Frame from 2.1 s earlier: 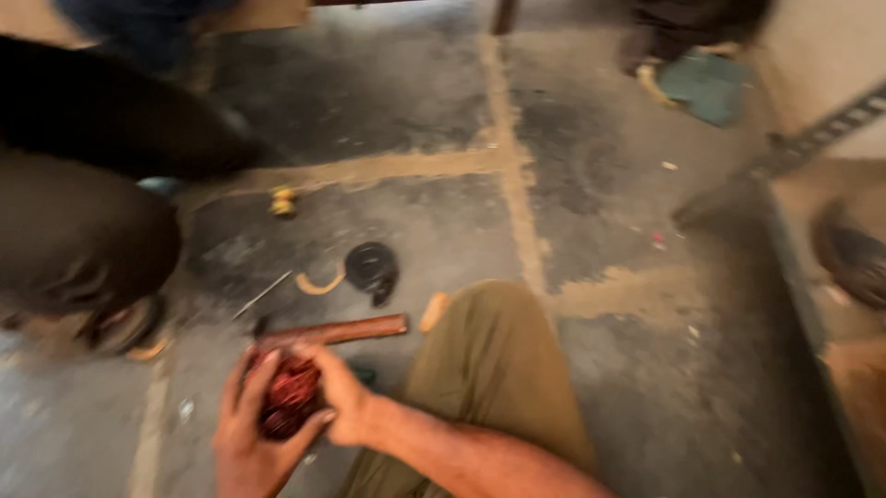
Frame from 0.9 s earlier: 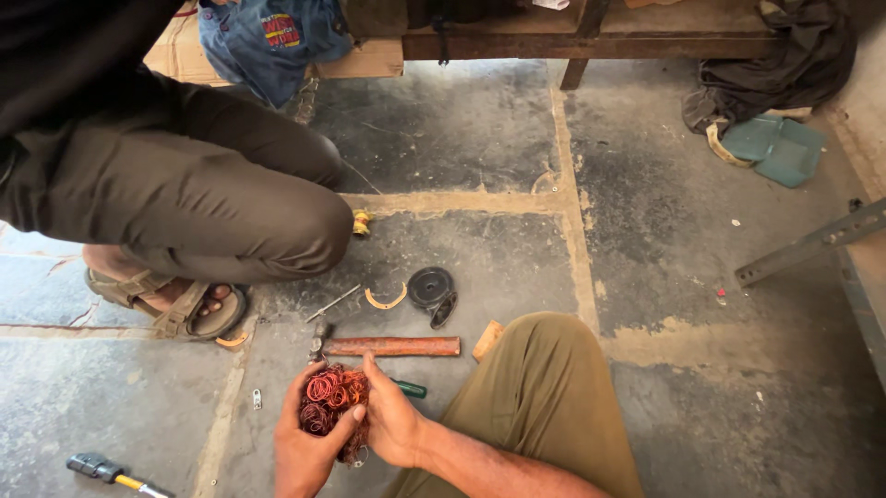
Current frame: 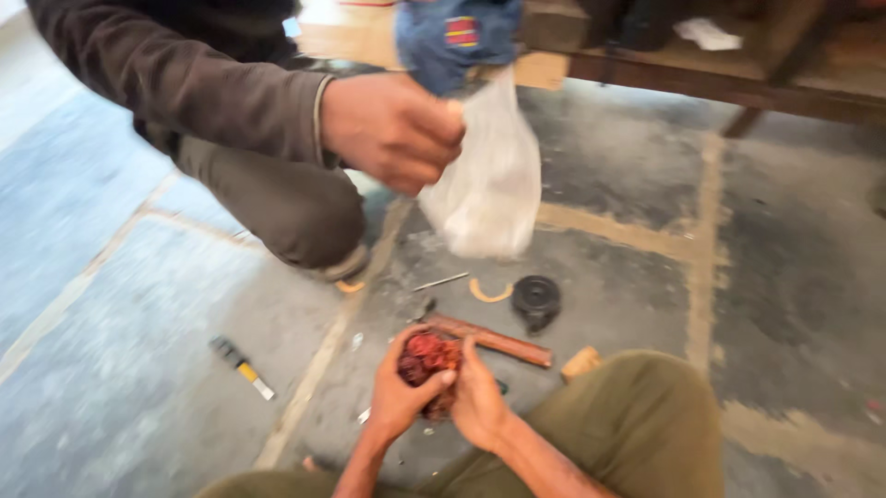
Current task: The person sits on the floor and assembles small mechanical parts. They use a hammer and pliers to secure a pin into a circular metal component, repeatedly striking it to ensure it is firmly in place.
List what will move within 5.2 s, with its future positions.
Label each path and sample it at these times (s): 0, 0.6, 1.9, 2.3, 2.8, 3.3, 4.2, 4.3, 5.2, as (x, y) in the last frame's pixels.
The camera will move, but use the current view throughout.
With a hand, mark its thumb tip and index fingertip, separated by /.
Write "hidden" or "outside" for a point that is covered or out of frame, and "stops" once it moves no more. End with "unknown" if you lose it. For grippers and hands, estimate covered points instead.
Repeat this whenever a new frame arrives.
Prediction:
bundle of copper wire: (428, 362) (427, 310) (286, 235) (280, 240) (274, 273) (230, 296) (180, 317) (188, 332) (193, 371)
clear plastic bag: (487, 180) (487, 180) (487, 180) (487, 180) (487, 180) (178, 319) (240, 294) (251, 296) (238, 288)
left hand: (451, 376)/(428, 329) (445, 341)/(385, 266) (307, 278)/(270, 192) (305, 281)/(264, 202) (289, 317)/(175, 238) (163, 344)/(87, 337) (135, 353)/(93, 354) (134, 351)/(97, 349) (125, 340)/(92, 334)
right hand: (472, 341)/(427, 349) (494, 262)/(432, 244) (317, 220)/(266, 221) (305, 224)/(257, 228) (282, 247)/(252, 238) (224, 299)/(233, 262) (199, 362)/(199, 283) (238, 411)/(201, 306) (122, 299)/(130, 269)

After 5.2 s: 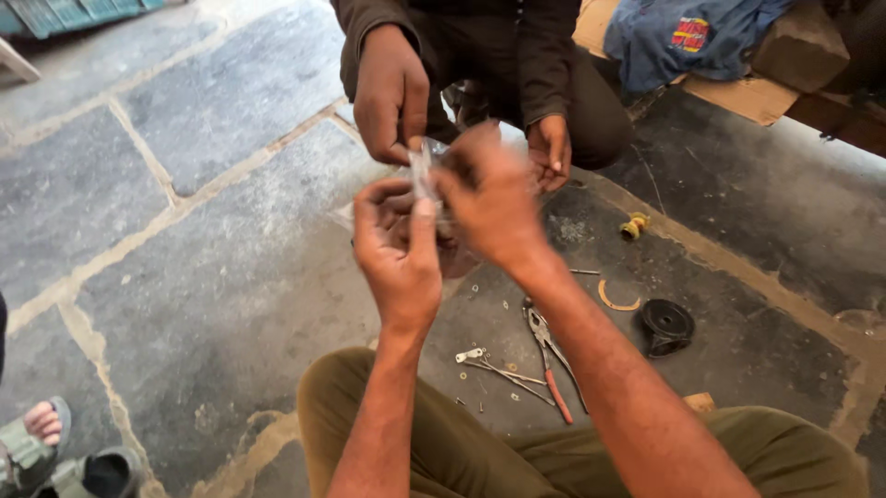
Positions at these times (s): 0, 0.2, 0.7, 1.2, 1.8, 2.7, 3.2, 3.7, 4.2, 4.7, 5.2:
bundle of copper wire: (451, 249) (450, 247) (512, 177) (531, 239) (254, 387) (265, 362) (302, 333) (348, 339) (513, 158) (543, 155) (474, 142)
clear plastic bag: (432, 208) (443, 196) (498, 162) (576, 184) (329, 268) (313, 256) (335, 245) (429, 225) (524, 152) (512, 166) (506, 137)
left hand: (425, 201)/(404, 186) (419, 204)/(396, 183) (384, 222)/(365, 209) (435, 315)/(421, 295) (461, 390)/(468, 363) outside outside (427, 333)/(435, 320) (486, 337)/(485, 325) (482, 344)/(479, 330) (482, 352)/(479, 334)
right hand: (432, 170)/(450, 150) (453, 219)/(459, 202) (536, 189)/(546, 177) (603, 76)/(630, 82) (375, 125)/(400, 122) (288, 240)/(313, 229) (305, 284)/(329, 270) (369, 134)/(398, 121) (521, 76)/(543, 55) (567, 84)/(583, 72) (749, 109)/(769, 99)

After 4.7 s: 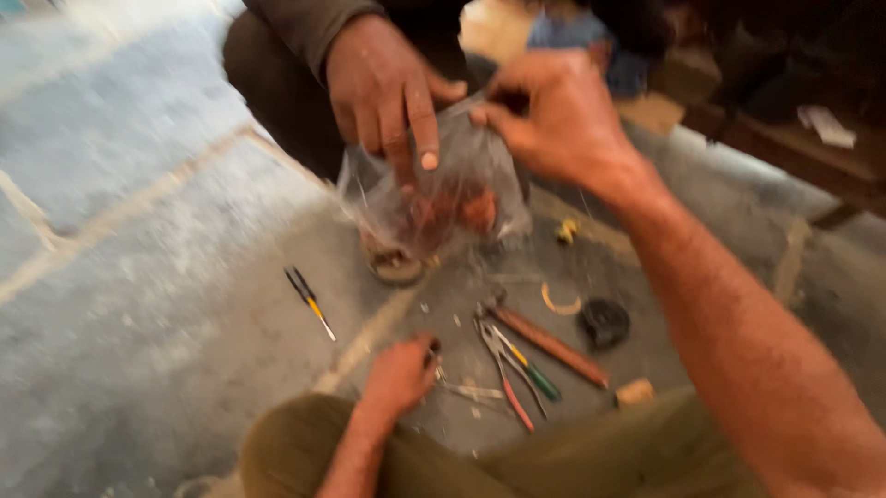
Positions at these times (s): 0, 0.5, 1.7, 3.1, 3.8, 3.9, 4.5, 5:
bundle of copper wire: (450, 210) (378, 205) stops
clear plastic bag: (436, 194) (426, 165) stops
yellow plastic bobbin: (566, 231) (566, 231) (572, 239) (474, 108) (460, 71) (461, 86) (504, 208) hidden
left hand: (436, 364)/(431, 351) (438, 372)/(432, 354) (434, 393)/(440, 390) (446, 386)/(454, 378) (451, 387)/(456, 381) (450, 389)/(456, 382) (448, 371)/(449, 364) (419, 363)/(418, 355)
right hand: (477, 112)/(491, 99) (643, 124)/(658, 113) (572, 263)/(578, 228) (486, 70)/(490, 111) (494, 69)/(464, 67) (489, 82)/(469, 87) (577, 193)/(574, 188) (470, 470)/(461, 459)

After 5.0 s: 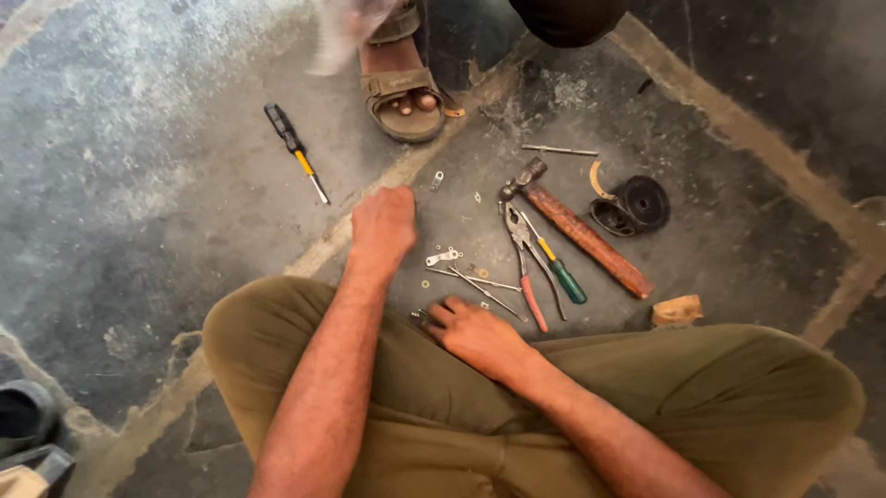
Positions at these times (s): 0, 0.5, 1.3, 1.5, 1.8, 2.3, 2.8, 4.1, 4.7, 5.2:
handful of small screws and washers: hidden hidden hidden hidden (478, 276) hidden hidden (504, 270) stops
left hand: (407, 219)/(407, 210) (428, 268)/(435, 256) (405, 298)/(411, 281) (399, 287)/(403, 270) (464, 282)/(467, 253) (433, 285)/(430, 264) (442, 268)/(443, 259) (486, 268)/(487, 259) (435, 260)/(424, 241) (458, 246)/(453, 238)
right hand: (453, 334)/(445, 323) (473, 308)/(473, 292) (484, 313)/(482, 295) (490, 320)/(486, 310) (496, 268)/(478, 274) (464, 289)/(470, 275) (496, 262)/(493, 267) (507, 251)/(502, 258) (497, 246)/(503, 214) (518, 241)/(513, 238)

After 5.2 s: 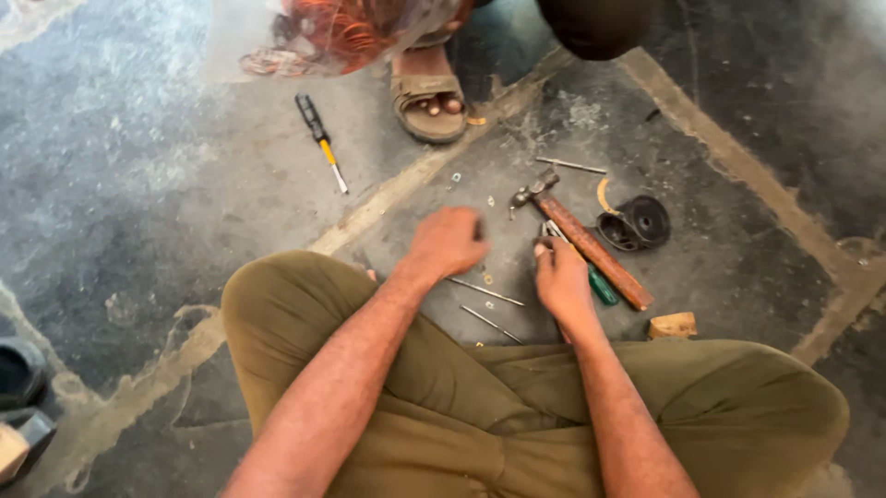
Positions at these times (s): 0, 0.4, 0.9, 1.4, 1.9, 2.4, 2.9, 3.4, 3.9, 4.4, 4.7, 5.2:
handful of small screws and washers: (518, 270) (517, 270) (529, 260) (541, 248) (534, 296) (536, 294) (541, 291) (532, 296) (524, 300) (514, 304) (528, 292) (527, 280)
left hand: (481, 244)/(476, 236) (484, 229)/(477, 217) (373, 195)/(371, 191) (397, 210)/(393, 203) (496, 238)/(495, 221) (448, 220)/(456, 214) (528, 285)/(527, 274) (426, 305)/(427, 298) (434, 284)/(430, 262) (442, 283)/(448, 271) (470, 220)/(468, 209) (502, 161)/(508, 152)
right hand: (538, 245)/(532, 243) (518, 232)/(506, 255) (508, 216)/(514, 209) (553, 233)/(543, 232) (549, 270)/(533, 279) (553, 271)/(536, 280) (558, 267)/(536, 274) (551, 255)/(535, 286) (522, 264)/(508, 288) (514, 266)/(500, 281) (540, 265)/(525, 282) (544, 250)/(524, 267)

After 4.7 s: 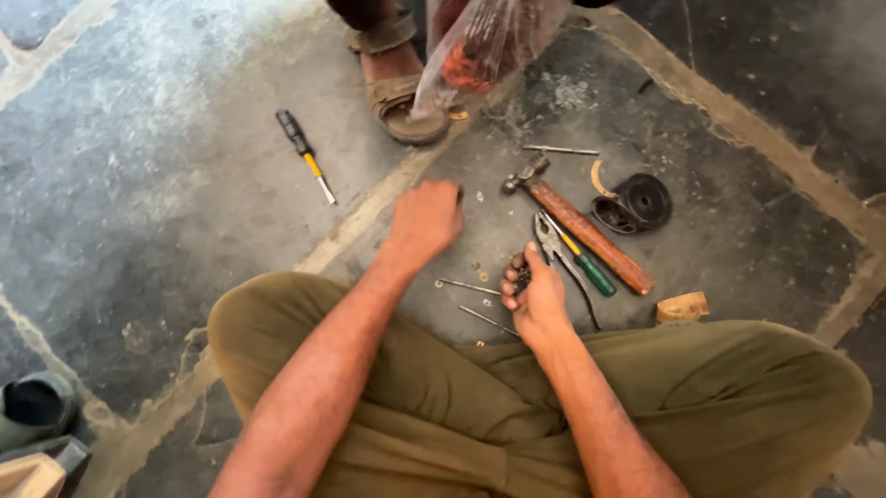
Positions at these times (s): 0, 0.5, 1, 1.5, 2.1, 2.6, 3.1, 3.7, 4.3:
small flat metal bracket: hidden hidden hidden hidden hidden (567, 255) (550, 247) (532, 237) (484, 213)
handful of small screws and washers: (522, 277) (520, 264) (519, 274) (534, 275) (534, 262) (569, 240) (551, 244) (529, 253) (545, 254)
left hand: (454, 209)/(451, 199) (484, 143)/(489, 133) (486, 210)/(492, 194) (475, 224)/(484, 221) (458, 209)/(457, 208) (475, 226)/(484, 219) (538, 271)/(544, 240) (515, 227)/(506, 232) (476, 196)/(489, 210)
right hand: (531, 247)/(518, 267) (534, 231)/(516, 251) (528, 237)/(498, 245) (493, 259)/(503, 241) (511, 247)/(516, 243) (599, 229)/(573, 216) (579, 228)/(544, 211) (552, 237)/(532, 231) (554, 233)/(537, 224)

